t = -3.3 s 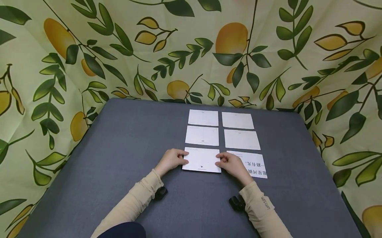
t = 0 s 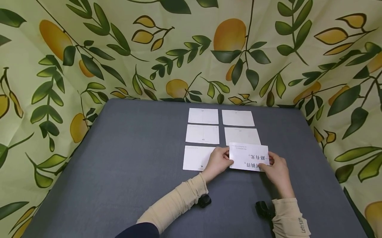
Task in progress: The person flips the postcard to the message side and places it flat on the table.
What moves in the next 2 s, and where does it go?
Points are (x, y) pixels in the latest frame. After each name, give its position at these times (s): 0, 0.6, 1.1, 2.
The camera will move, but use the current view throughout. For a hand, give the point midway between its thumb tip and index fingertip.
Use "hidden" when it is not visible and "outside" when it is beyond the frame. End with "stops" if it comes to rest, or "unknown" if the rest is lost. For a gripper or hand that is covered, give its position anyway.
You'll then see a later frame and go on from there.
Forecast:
left hand: (235, 158) (234, 151) (235, 147) (234, 158)
right hand: (270, 160) (272, 156) (277, 150) (266, 159)

